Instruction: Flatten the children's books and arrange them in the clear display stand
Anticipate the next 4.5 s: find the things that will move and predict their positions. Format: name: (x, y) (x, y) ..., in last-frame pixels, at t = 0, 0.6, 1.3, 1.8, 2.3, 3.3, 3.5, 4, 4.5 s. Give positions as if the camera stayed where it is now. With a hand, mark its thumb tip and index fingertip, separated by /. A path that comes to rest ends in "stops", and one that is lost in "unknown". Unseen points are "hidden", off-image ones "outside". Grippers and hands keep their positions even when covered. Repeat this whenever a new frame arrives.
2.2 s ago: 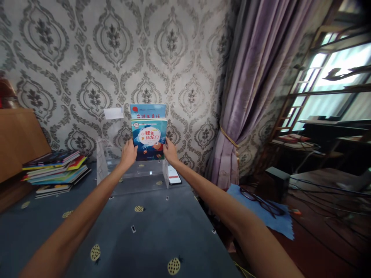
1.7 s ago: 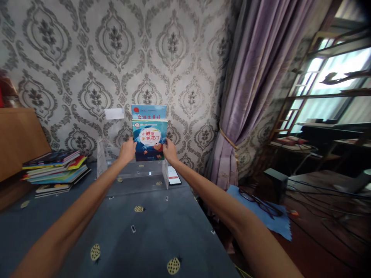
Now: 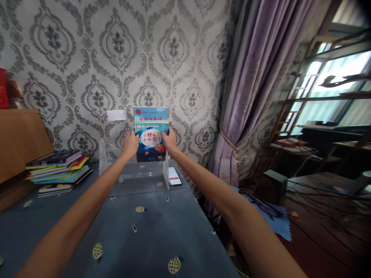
left hand: (137, 136)/(137, 134) (137, 135)/(137, 132) (137, 135)/(136, 127) (137, 135)/(136, 127) (134, 141)/(134, 133) (130, 203)/(130, 209) (130, 203)/(130, 209) (130, 195)/(132, 195) (135, 154)/(133, 146)

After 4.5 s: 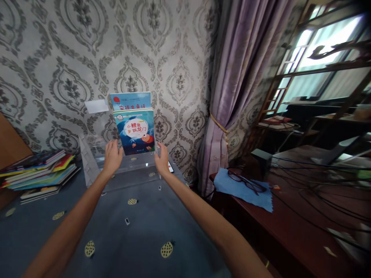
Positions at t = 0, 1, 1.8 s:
right hand: (156, 155)/(156, 143) (153, 150)/(153, 136) (154, 150)/(152, 138)

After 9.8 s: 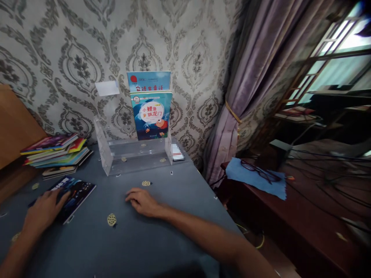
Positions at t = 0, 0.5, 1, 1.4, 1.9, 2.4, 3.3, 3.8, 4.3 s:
dark blue military sports book: hidden (63, 200) (71, 211) (92, 215) (133, 205) (147, 198) (152, 198) (151, 197) (148, 199)
right hand: (131, 201)/(123, 202) (148, 190)/(142, 190) (150, 188)/(145, 186) (150, 188)/(144, 186) (152, 185)/(145, 182) (157, 178)/(152, 173) (158, 178)/(153, 173) (154, 179)/(149, 173) (159, 177)/(153, 173)

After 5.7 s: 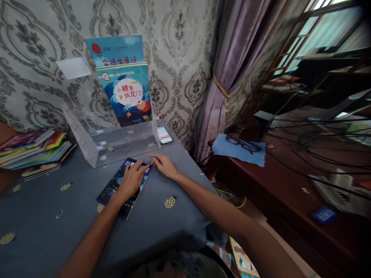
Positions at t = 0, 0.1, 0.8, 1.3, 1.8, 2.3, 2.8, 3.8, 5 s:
dark blue military sports book: (125, 186) (125, 186) (129, 187) (144, 181) stops
left hand: (143, 171)/(149, 166) (143, 171)/(149, 166) (124, 167)/(126, 164) (124, 167)/(127, 166) stops
right hand: (154, 159)/(147, 156) (153, 159)/(147, 156) (151, 162)/(147, 157) (148, 160)/(143, 158) (128, 169)/(120, 160) (138, 166)/(128, 159) (152, 159)/(144, 152) (156, 160)/(148, 157) (160, 169)/(150, 164)

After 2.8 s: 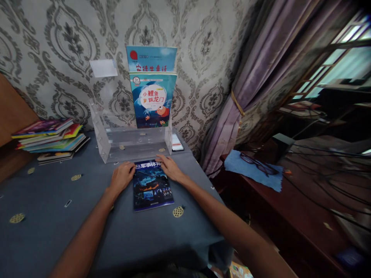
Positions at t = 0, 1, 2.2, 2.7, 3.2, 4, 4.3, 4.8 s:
left hand: (135, 167)/(137, 169) (135, 167)/(137, 169) (135, 167)/(137, 169) (135, 167)/(137, 168) (135, 167)/(137, 168) (136, 168)/(137, 168) (135, 168)/(137, 168) (130, 169)/(129, 171)
right hand: (162, 164)/(155, 155) (166, 165)/(158, 161) (169, 175)/(159, 168) (174, 183)/(162, 175) (176, 191)/(163, 182) (183, 214)/(167, 203) (183, 219)/(168, 208) (184, 196)/(172, 187)

